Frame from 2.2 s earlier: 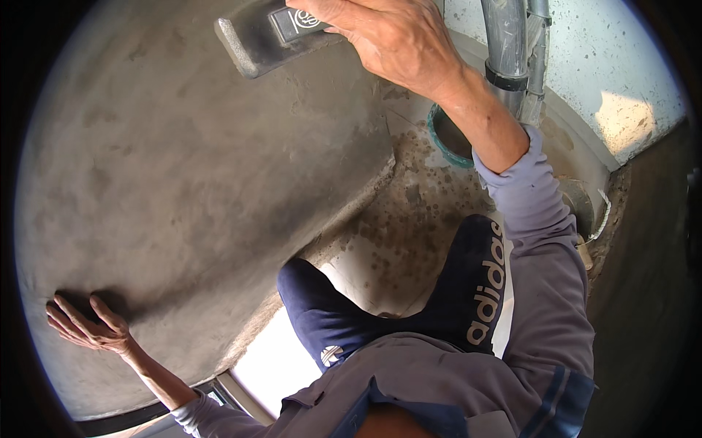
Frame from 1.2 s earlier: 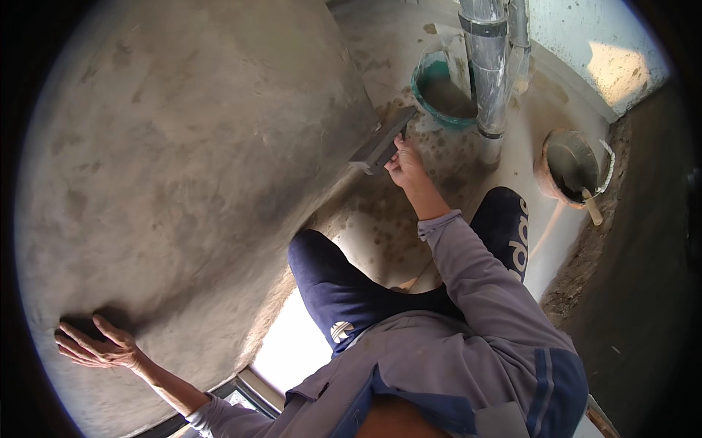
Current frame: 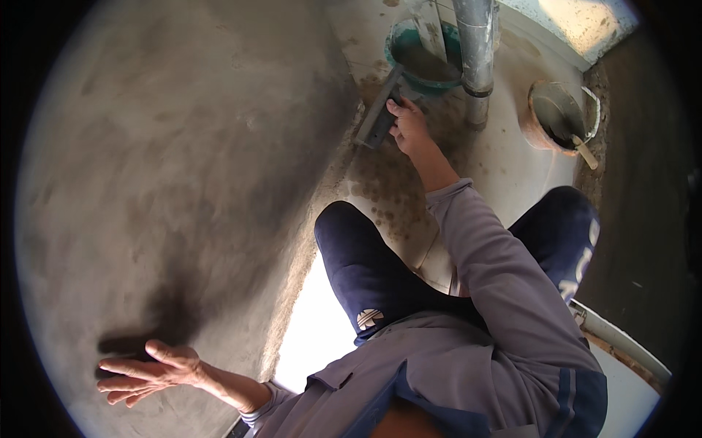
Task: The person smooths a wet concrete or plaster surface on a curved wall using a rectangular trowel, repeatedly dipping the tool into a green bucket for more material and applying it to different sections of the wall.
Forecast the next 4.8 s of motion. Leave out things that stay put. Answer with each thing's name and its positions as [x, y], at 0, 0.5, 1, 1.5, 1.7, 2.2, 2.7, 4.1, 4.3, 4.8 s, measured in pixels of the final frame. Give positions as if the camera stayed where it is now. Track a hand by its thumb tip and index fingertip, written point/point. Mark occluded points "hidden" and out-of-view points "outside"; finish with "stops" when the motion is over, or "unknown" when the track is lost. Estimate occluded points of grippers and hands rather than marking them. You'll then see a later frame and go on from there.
dark rectangular plastering float: [380, 107] [358, 125] [359, 121] [322, 115] [342, 112] [337, 101] [234, 62] [291, 159] [396, 92] [416, 57]
left hand: [145, 355]/[95, 364] [146, 348]/[97, 365] [146, 336]/[100, 363] [136, 341]/[96, 364] unknown
right hand: [387, 102]/[389, 95] [363, 112]/[363, 108] [365, 110]/[364, 108] [330, 114]/[342, 94] [353, 95]/[351, 100] [339, 92]/[343, 88] [260, 82]/[281, 41] [314, 152]/[289, 138] [398, 90]/[399, 73] [428, 55]/[426, 57]

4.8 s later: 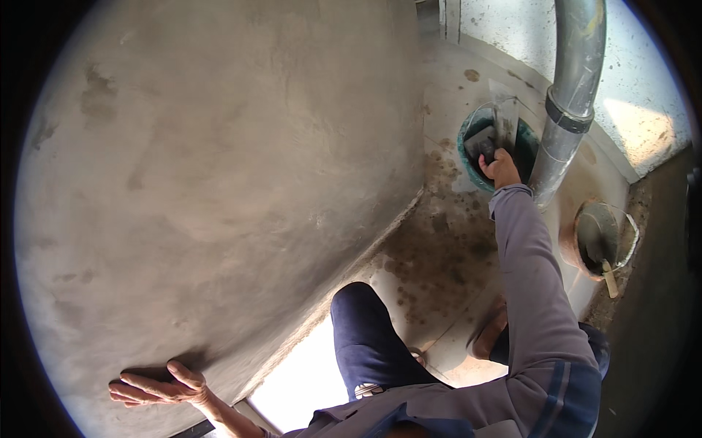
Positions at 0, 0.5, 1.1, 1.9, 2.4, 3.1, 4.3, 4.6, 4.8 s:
dark rectangular plastering float: [483, 146] [493, 185] [334, 128] [364, 177] [303, 87] [290, 60] [361, 245] [279, 132] [363, 240]
left hand: [168, 365]/[118, 372] [169, 361]/[119, 369] [172, 355]/[122, 354] [173, 360]/[125, 349] unknown
right hand: [495, 147]/[492, 148] [495, 186]/[503, 180] [357, 178]/[348, 130] [378, 208]/[371, 171] [335, 119]/[291, 63] [375, 79]/[344, 11] [371, 262]/[366, 229] [298, 169]/[270, 131] [362, 251]/[353, 232]

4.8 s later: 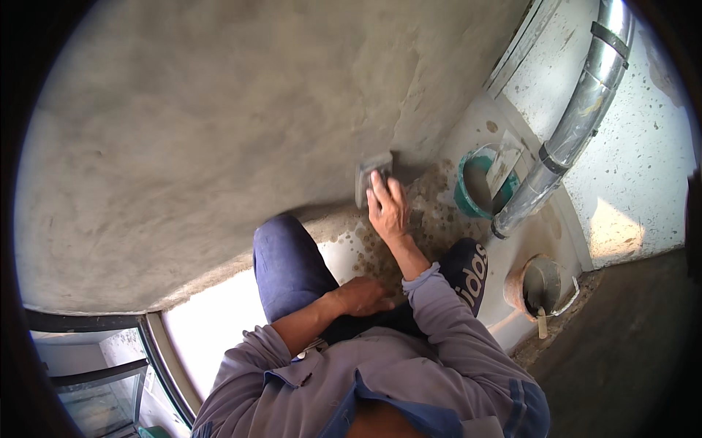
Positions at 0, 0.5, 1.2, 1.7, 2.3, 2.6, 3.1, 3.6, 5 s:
dark rectangular plastering float: [374, 180] [380, 163] [403, 119] [451, 14] outside hidden [391, 145] [444, 14] [481, 3]
left hand: [394, 307]/[389, 297] [390, 307]/[390, 295] [383, 306]/[384, 293] [382, 306]/[386, 291] [384, 304]/[386, 293] [386, 302]/[386, 290] [374, 289]/[381, 273] [198, 189]/[155, 161] [155, 182]/[105, 165]
right hand: [367, 190]/[371, 169] [372, 170]/[375, 148] [387, 127]/[394, 96] [443, 12]/outside unknown

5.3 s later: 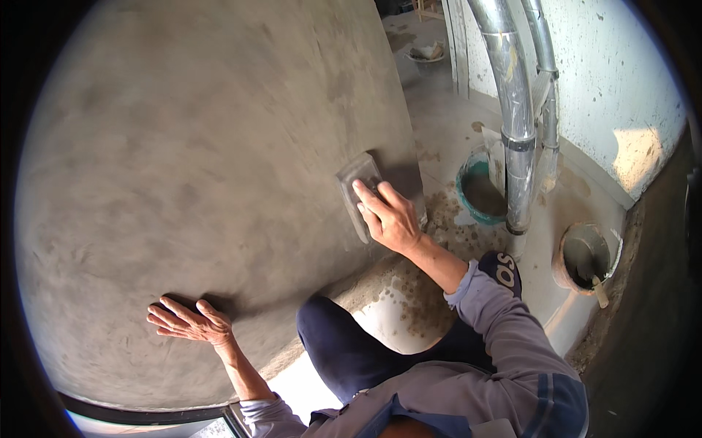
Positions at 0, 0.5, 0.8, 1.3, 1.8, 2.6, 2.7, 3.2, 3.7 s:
dark rectangular plastering float: [363, 193] [334, 109] [379, 242] [374, 227] [353, 40] [396, 118] [396, 167] [441, 131] [430, 182]
right hand: [357, 202]/[348, 177] [340, 118]/[331, 87] [380, 241]/[376, 217] [373, 233]/[367, 207] [380, 42]/[364, 5] [405, 135]/[395, 114] [400, 184]/[396, 162] [445, 122]/[444, 103] [418, 168]/[411, 157]

